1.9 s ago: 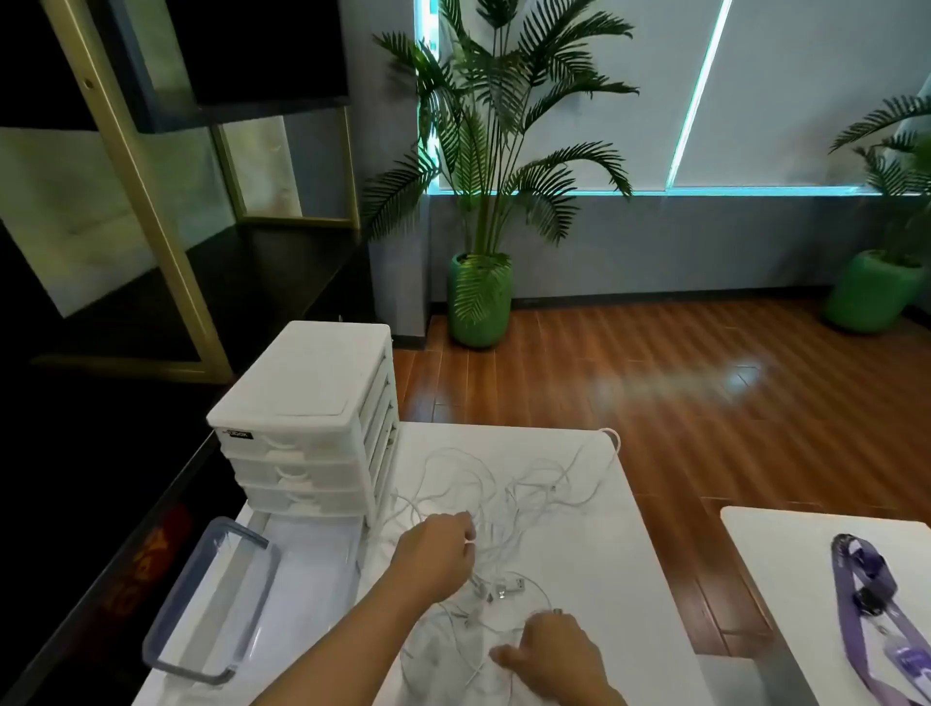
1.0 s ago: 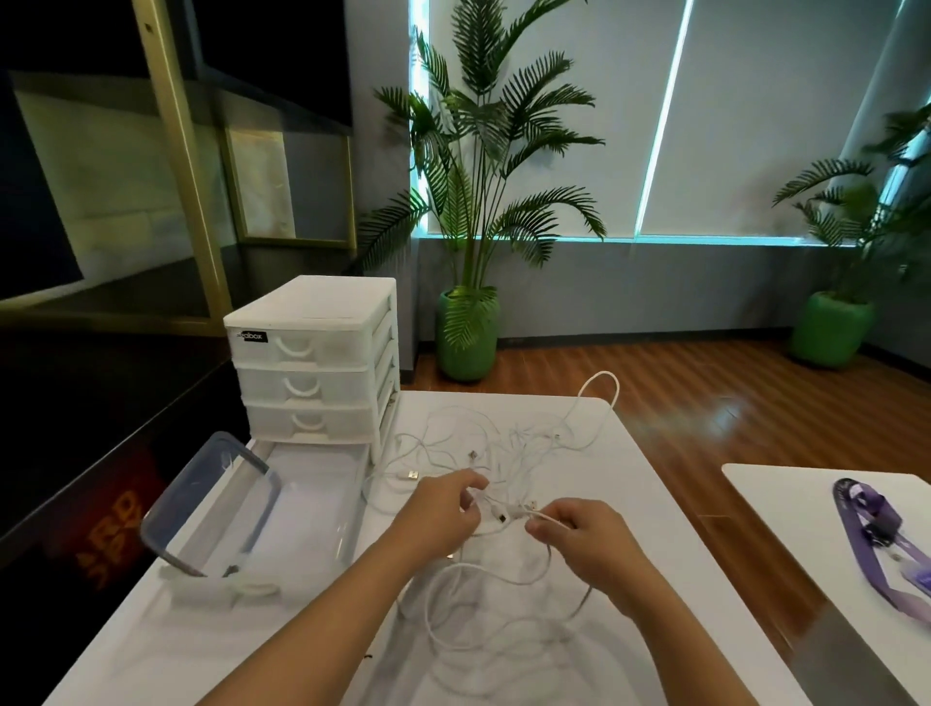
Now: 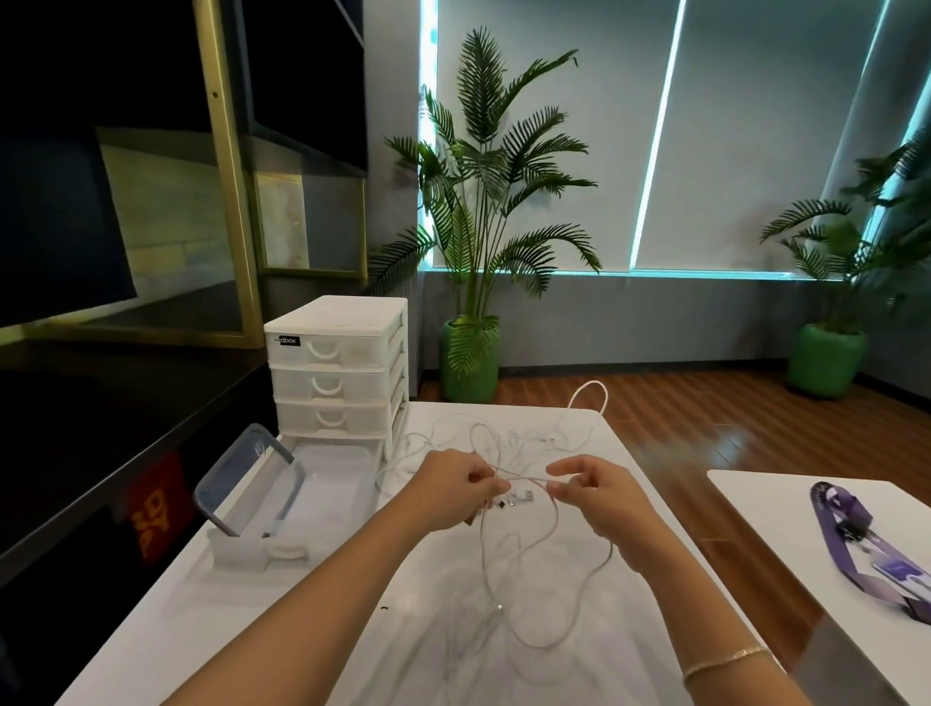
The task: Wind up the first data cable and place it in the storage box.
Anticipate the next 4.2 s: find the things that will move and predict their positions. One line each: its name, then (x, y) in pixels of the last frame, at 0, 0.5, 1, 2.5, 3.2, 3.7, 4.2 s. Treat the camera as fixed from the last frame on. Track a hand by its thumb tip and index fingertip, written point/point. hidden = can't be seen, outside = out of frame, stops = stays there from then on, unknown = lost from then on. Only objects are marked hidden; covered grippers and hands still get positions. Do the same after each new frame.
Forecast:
white data cable: (521, 546) (526, 567) (514, 581) (502, 573) (498, 580) (480, 577) (480, 585)
left hand: (510, 475)/(502, 489) (514, 495)/(527, 506) (512, 440)/(535, 454) (500, 456)/(511, 476) (492, 457)/(498, 482) (451, 428)/(475, 421) (467, 434)/(465, 411)
right hand: (544, 480)/(542, 472) (551, 464)/(566, 484) (540, 450)/(536, 464) (517, 444)/(516, 452) (511, 453)/(508, 462) (486, 476)/(483, 460) (476, 493)/(475, 502)

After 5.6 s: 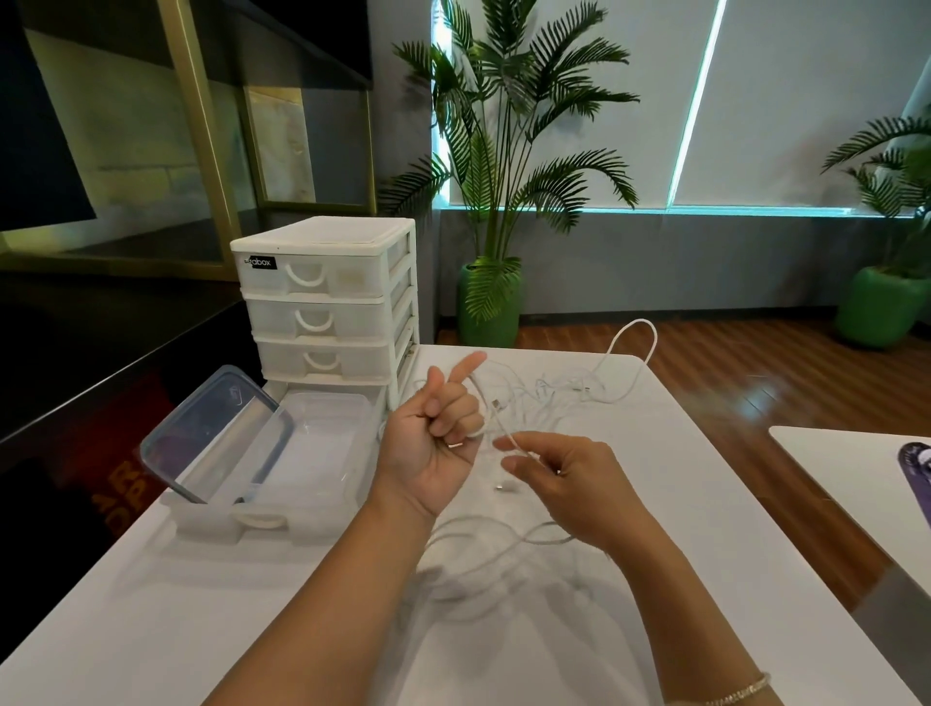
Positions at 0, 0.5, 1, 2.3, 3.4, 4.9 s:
white data cable: (498, 502) (517, 501) (535, 477) (528, 438) (476, 435) (492, 425)
left hand: (443, 371)/(487, 355) (503, 388)/(489, 344) (525, 424)/(506, 399) (514, 394)/(517, 428) (459, 363)/(484, 354) (446, 364)/(495, 351)
right hand: (503, 452)/(492, 438) (498, 475)/(486, 472) (537, 447)/(527, 430) (523, 427)/(504, 411) (479, 467)/(485, 490) (494, 447)/(486, 451)

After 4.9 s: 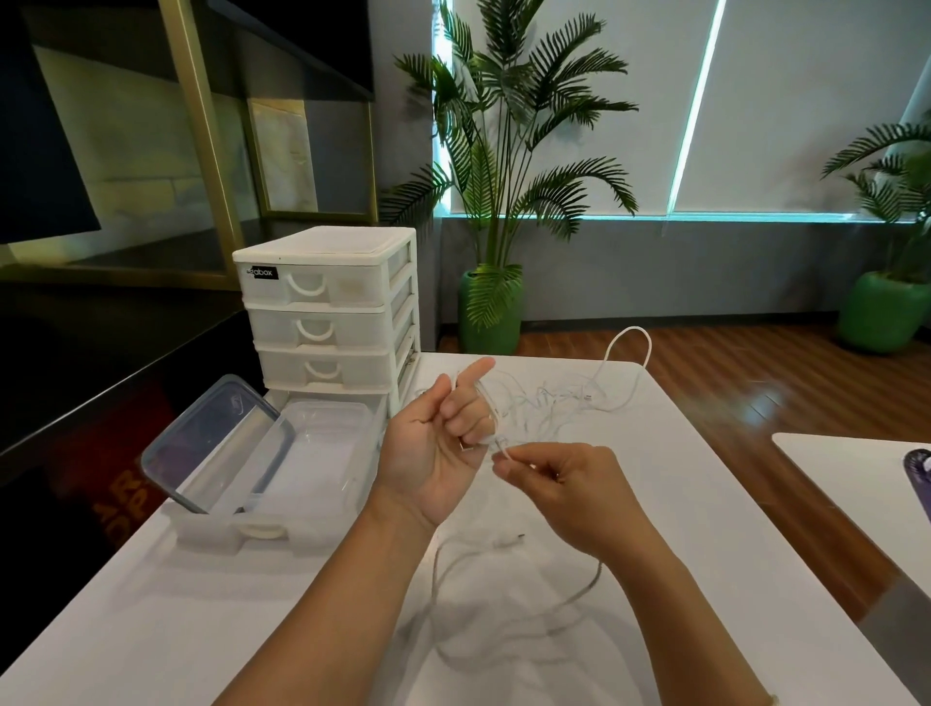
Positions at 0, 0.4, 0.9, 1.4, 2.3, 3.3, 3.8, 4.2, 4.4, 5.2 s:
white data cable: (492, 434) (501, 452) (519, 475) (546, 460) (538, 460) (524, 450) (534, 473) (514, 468) (506, 459) (462, 427)
left hand: (446, 373)/(495, 360) (503, 406)/(516, 420) (523, 464)/(559, 495) (541, 460)/(552, 466) (533, 420)/(530, 431) (509, 406)/(521, 399) (536, 431)/(571, 438) (519, 448)/(544, 453) (525, 437)/(543, 397) (468, 391)/(484, 390)
right hand: (494, 457)/(487, 461) (500, 467)/(501, 471) (546, 432)/(526, 424) (551, 404)/(541, 444) (537, 411)/(537, 418) (514, 431)/(529, 445) (533, 422)/(558, 460) (574, 395)/(586, 413) (574, 393)/(589, 416) (563, 417)/(555, 435)

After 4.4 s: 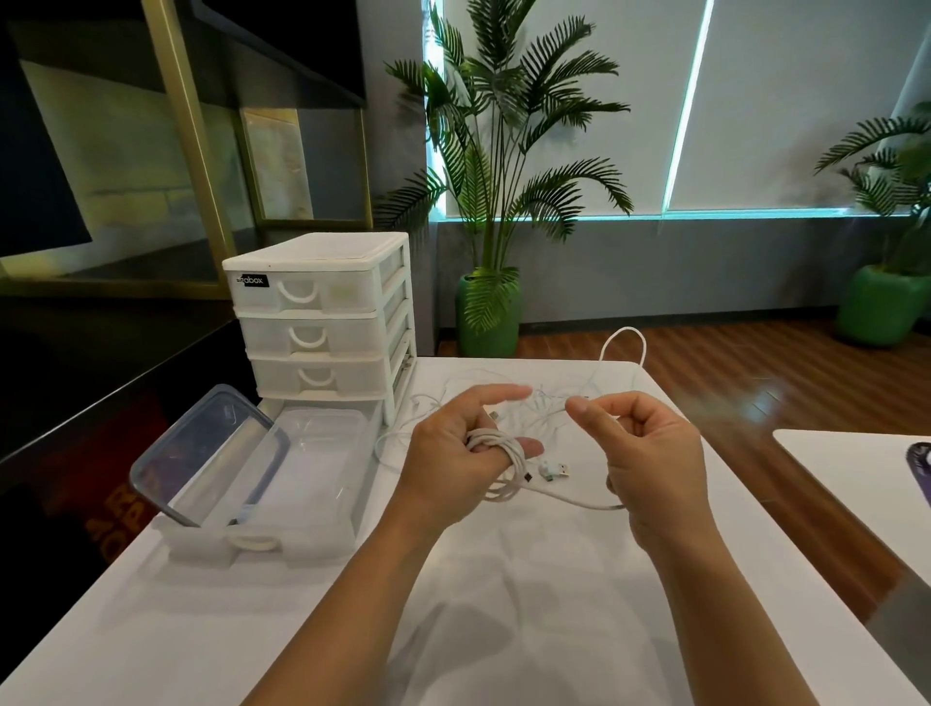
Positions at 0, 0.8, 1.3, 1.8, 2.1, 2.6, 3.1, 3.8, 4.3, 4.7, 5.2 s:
white data cable: (500, 463) (456, 432) (506, 458) (506, 461) (500, 453) (504, 455) (493, 469) (491, 476) (491, 460) (501, 461) (498, 460)
left hand: (519, 440)/(536, 399) (461, 395)/(477, 394) (514, 428)/(522, 425) (510, 414)/(512, 414) (497, 396)/(509, 408) (515, 410)/(518, 416) (508, 446)/(502, 443) (528, 446)/(525, 425) (498, 424)/(498, 429) (509, 428)/(507, 421) (510, 418)/(503, 409)
right hand: (568, 395)/(584, 418) (558, 419)/(551, 437) (505, 433)/(520, 425) (515, 426)/(521, 421) (502, 446)/(515, 441) (560, 395)/(549, 442) (586, 388)/(582, 422) (534, 428)/(542, 456) (497, 446)/(520, 441) (510, 451)/(516, 448) (527, 420)/(525, 458)

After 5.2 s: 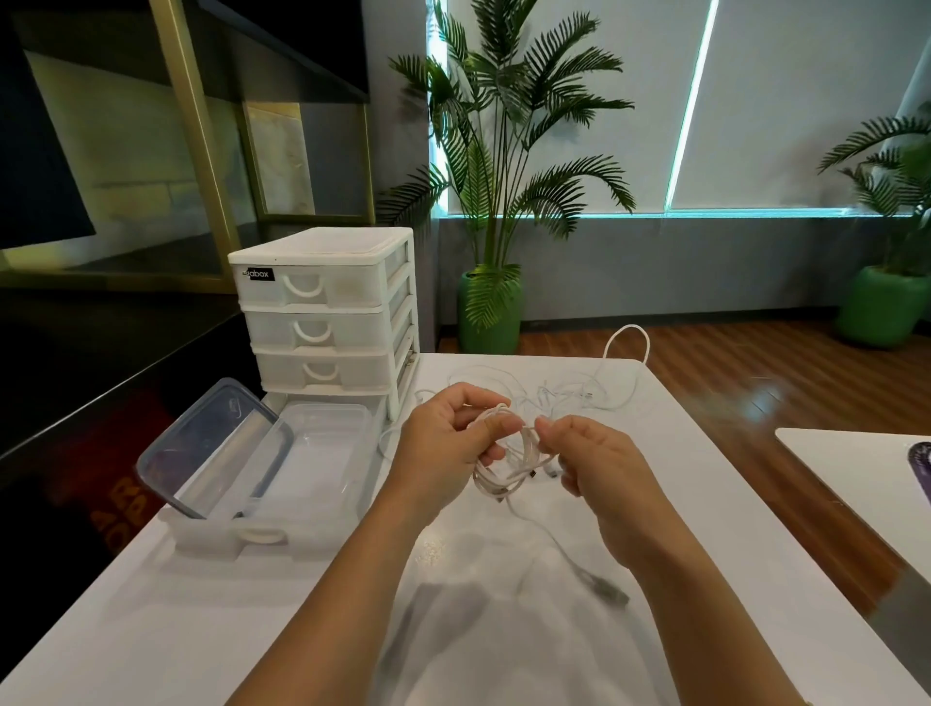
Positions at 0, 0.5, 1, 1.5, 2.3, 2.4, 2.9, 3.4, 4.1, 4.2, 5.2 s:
white data cable: (505, 454) (487, 452) (502, 481) (496, 448) (507, 450) (508, 448) (492, 434) (488, 435) (513, 443) (506, 448) (507, 450)
left hand: (516, 413)/(510, 404) (508, 425)/(499, 413) (525, 471)/(523, 441) (502, 414)/(515, 403) (525, 423)/(524, 417) (524, 419)/(527, 412) (489, 410)/(498, 398) (487, 410)/(496, 403) (529, 427)/(505, 408) (522, 421)/(499, 392) (522, 443)/(512, 431)
right hand: (534, 415)/(532, 453) (573, 397)/(563, 426) (593, 408)/(574, 417) (543, 418)/(556, 423) (514, 444)/(518, 451) (520, 444)/(524, 459) (539, 426)/(538, 446) (560, 406)/(538, 426) (538, 443)/(522, 452) (536, 447)/(520, 450) (520, 448)/(538, 449)

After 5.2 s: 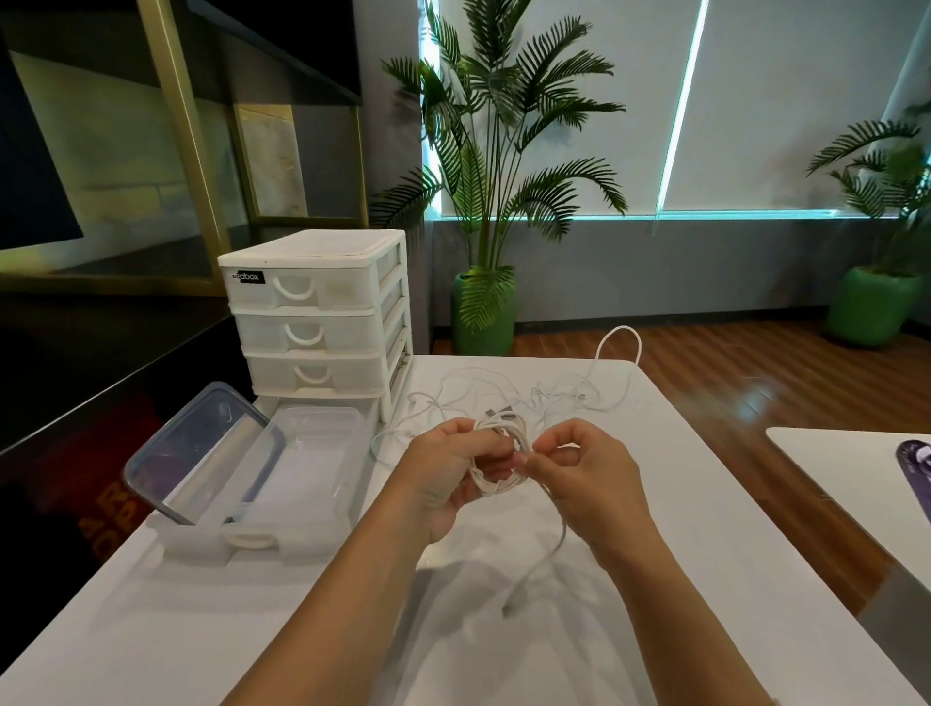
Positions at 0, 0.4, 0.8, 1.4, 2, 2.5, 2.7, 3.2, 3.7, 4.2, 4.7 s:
white data cable: (499, 451) (502, 448) (509, 450) (521, 441) (524, 476) (510, 459) (507, 460) (502, 454) (498, 444) (496, 444) (515, 442)
left hand: (514, 445)/(504, 433) (510, 418)/(520, 426) (505, 416)/(517, 417) (513, 423)/(523, 413) (542, 479)/(521, 446) (525, 430)/(519, 419) (518, 434)/(509, 431) (525, 426)/(517, 418) (520, 458)/(526, 418) (505, 428)/(509, 400) (514, 416)/(517, 403)
right hand: (512, 450)/(530, 450) (518, 438)/(521, 438) (533, 448)/(526, 465) (555, 408)/(543, 429) (534, 433)/(532, 439) (527, 422)/(531, 419) (511, 446)/(535, 425) (519, 439)/(523, 426) (524, 440)/(525, 461) (535, 439)/(526, 450) (548, 421)/(530, 426)

